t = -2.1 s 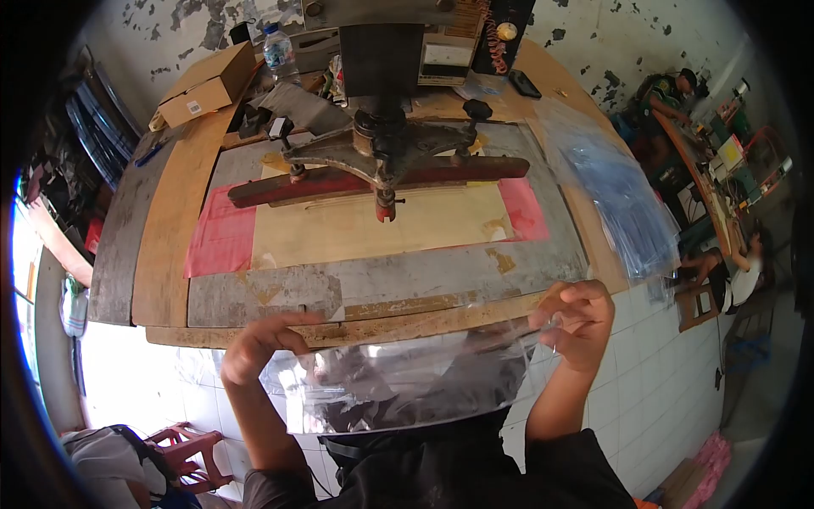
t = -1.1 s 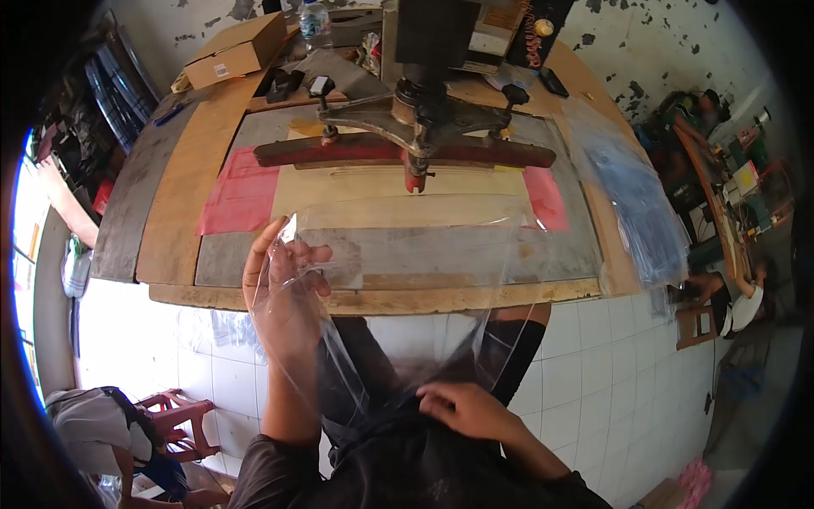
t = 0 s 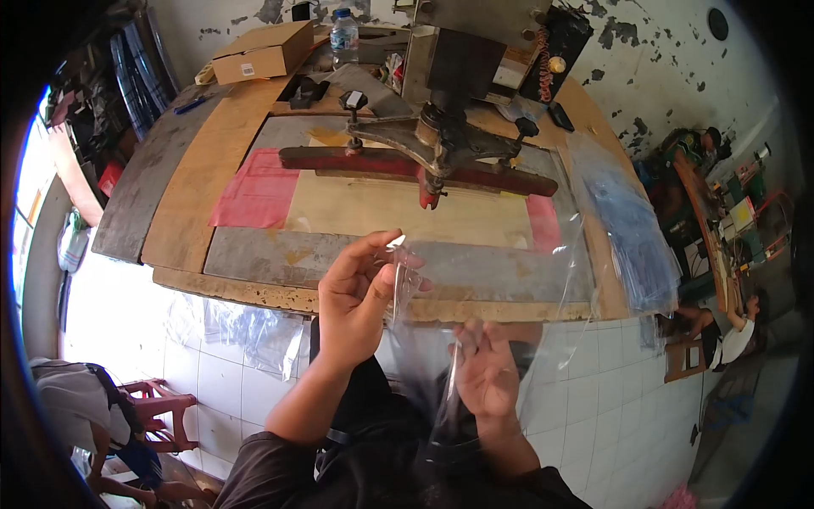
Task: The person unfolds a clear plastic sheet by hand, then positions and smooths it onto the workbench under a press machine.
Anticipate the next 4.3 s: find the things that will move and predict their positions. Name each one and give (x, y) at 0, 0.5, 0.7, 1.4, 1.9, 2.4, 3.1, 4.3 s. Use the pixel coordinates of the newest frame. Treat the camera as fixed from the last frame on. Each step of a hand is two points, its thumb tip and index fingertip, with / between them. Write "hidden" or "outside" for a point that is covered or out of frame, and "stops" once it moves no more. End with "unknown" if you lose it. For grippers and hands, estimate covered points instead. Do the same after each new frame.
clear plastic sheet: (473, 318) (488, 333) (488, 340) (483, 345) (484, 342) (480, 339) (476, 341) (450, 322)
left hand: (389, 268)/(390, 234) (426, 296)/(433, 256) (442, 317)/(441, 272) (452, 325)/(458, 291) (451, 325)/(461, 317) (450, 314)/(444, 314) (439, 310)/(441, 311) (405, 271)/(409, 258)
right hand: (491, 368)/(493, 341) (510, 340)/(495, 280) (528, 342)/(501, 279) (530, 332)/(497, 277) (530, 330)/(503, 289) (516, 335)/(485, 287) (515, 345)/(477, 299) (483, 421)/(479, 414)

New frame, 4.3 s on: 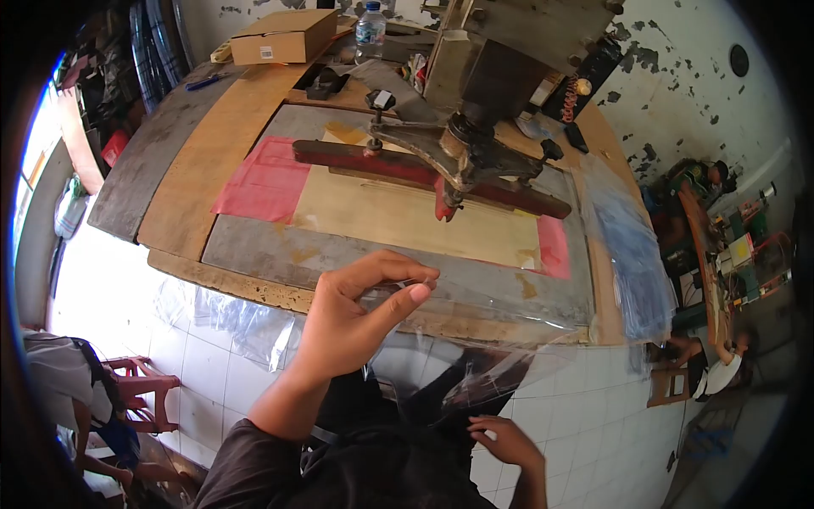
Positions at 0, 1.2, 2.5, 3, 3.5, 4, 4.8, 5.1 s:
clear plastic sheet: (464, 346) (441, 365) (441, 326) (419, 322) (419, 313) (420, 311) (425, 315) (427, 314)
left hand: (423, 291)/(428, 277) (453, 356)/(452, 337) (353, 295)/(350, 268) (358, 255)/(343, 219) (356, 247)/(352, 229) (350, 242)/(343, 213) stops
right hand: (472, 434)/(469, 427) (472, 350)/(484, 333) (537, 284)/(535, 279) (512, 274)/(506, 270) (520, 269)/(518, 260) (522, 270)/(520, 258) (521, 271)/(519, 259) (534, 268)/(519, 258)

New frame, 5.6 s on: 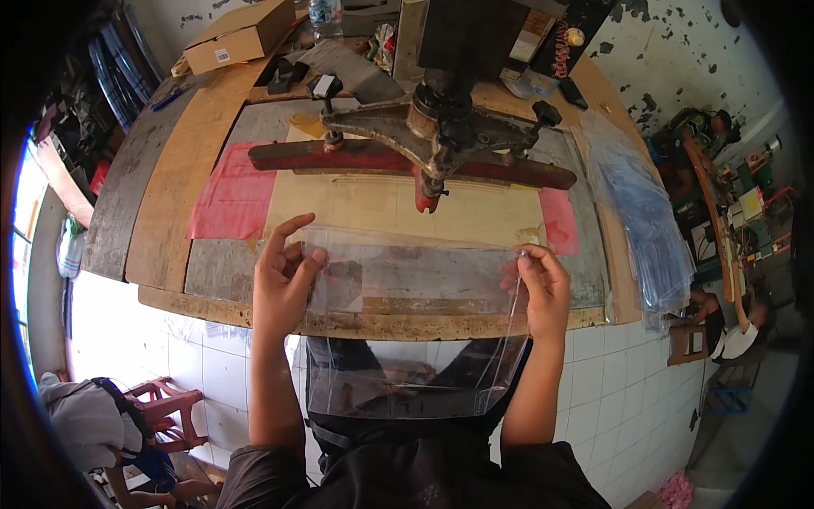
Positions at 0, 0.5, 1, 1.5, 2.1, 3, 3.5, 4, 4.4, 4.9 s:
clear plastic sheet: (415, 326) (415, 326) (415, 323) (413, 326) (415, 326) (409, 327) (406, 326) (407, 327) (435, 346) (442, 351)
left hand: (320, 253)/(310, 218) (319, 253)/(311, 218) (320, 257)/(318, 232) (335, 267)/(327, 272) (324, 255)/(327, 264) (324, 256)/(314, 230) (327, 258)/(316, 236) (329, 257)/(317, 238) (363, 286)/(349, 262) (378, 309)/(393, 284)
right hand: (522, 258)/(515, 250) (522, 259)/(514, 250) (522, 259)/(515, 250) (511, 266)/(513, 250) (511, 266)/(513, 250) (512, 266)/(514, 248) (513, 265)/(515, 249) (511, 264)/(514, 248) (531, 284)/(537, 267) (528, 293)/(526, 281)

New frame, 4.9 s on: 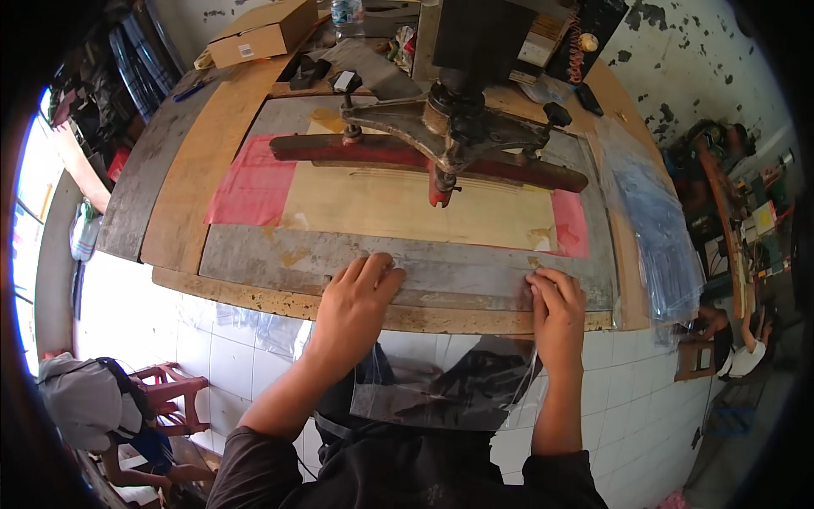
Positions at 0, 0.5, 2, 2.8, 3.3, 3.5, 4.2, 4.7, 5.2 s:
clear plastic sheet: (448, 344) (446, 337) (443, 336) (459, 333) (494, 339) (469, 411) (447, 368) (440, 341) (439, 343)
left hand: (387, 298)/(403, 274) (435, 339)/(423, 281) (421, 338)/(413, 282) (409, 334)/(406, 282) (381, 373)/(304, 224) (382, 386)/(363, 354) (364, 403)/(385, 396) (423, 357)/(433, 318) (434, 348)/(431, 290)
right hand: (536, 292)/(534, 279) (516, 323)/(538, 283) (497, 324)/(523, 276) (555, 321)/(570, 305) (715, 383)/(719, 344) (700, 398)/(697, 380) (511, 346)/(534, 298) (490, 339)/(512, 294) (494, 338)/(531, 285)

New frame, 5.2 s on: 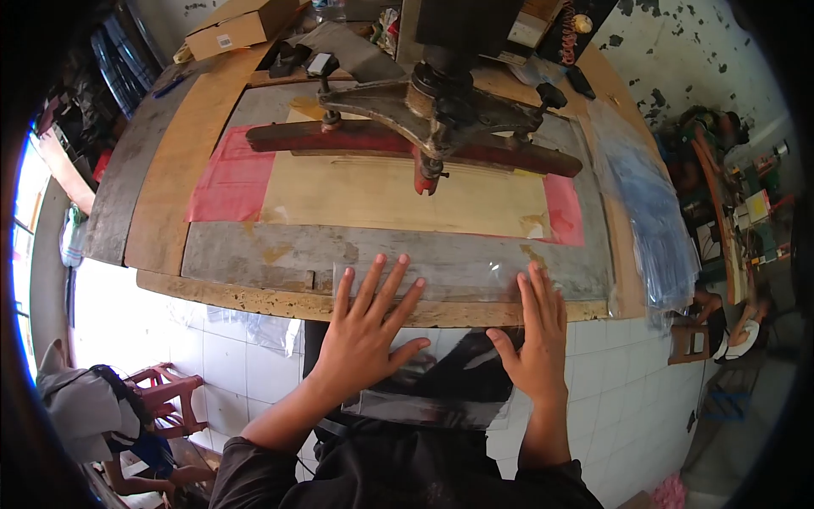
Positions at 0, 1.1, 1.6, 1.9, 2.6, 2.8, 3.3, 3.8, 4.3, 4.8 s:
clear plastic sheet: (430, 338) (444, 324) (442, 319) (425, 321) (427, 314) stops
left hand: (424, 343)/(419, 284) (421, 337)/(419, 287) (365, 277)/(340, 212) (343, 251)/(339, 217) (340, 251)/(343, 228) stops
right hand: (487, 331)/(525, 275) (532, 291)/(549, 278) (557, 269)/(557, 252) (535, 252)/(532, 245) stops

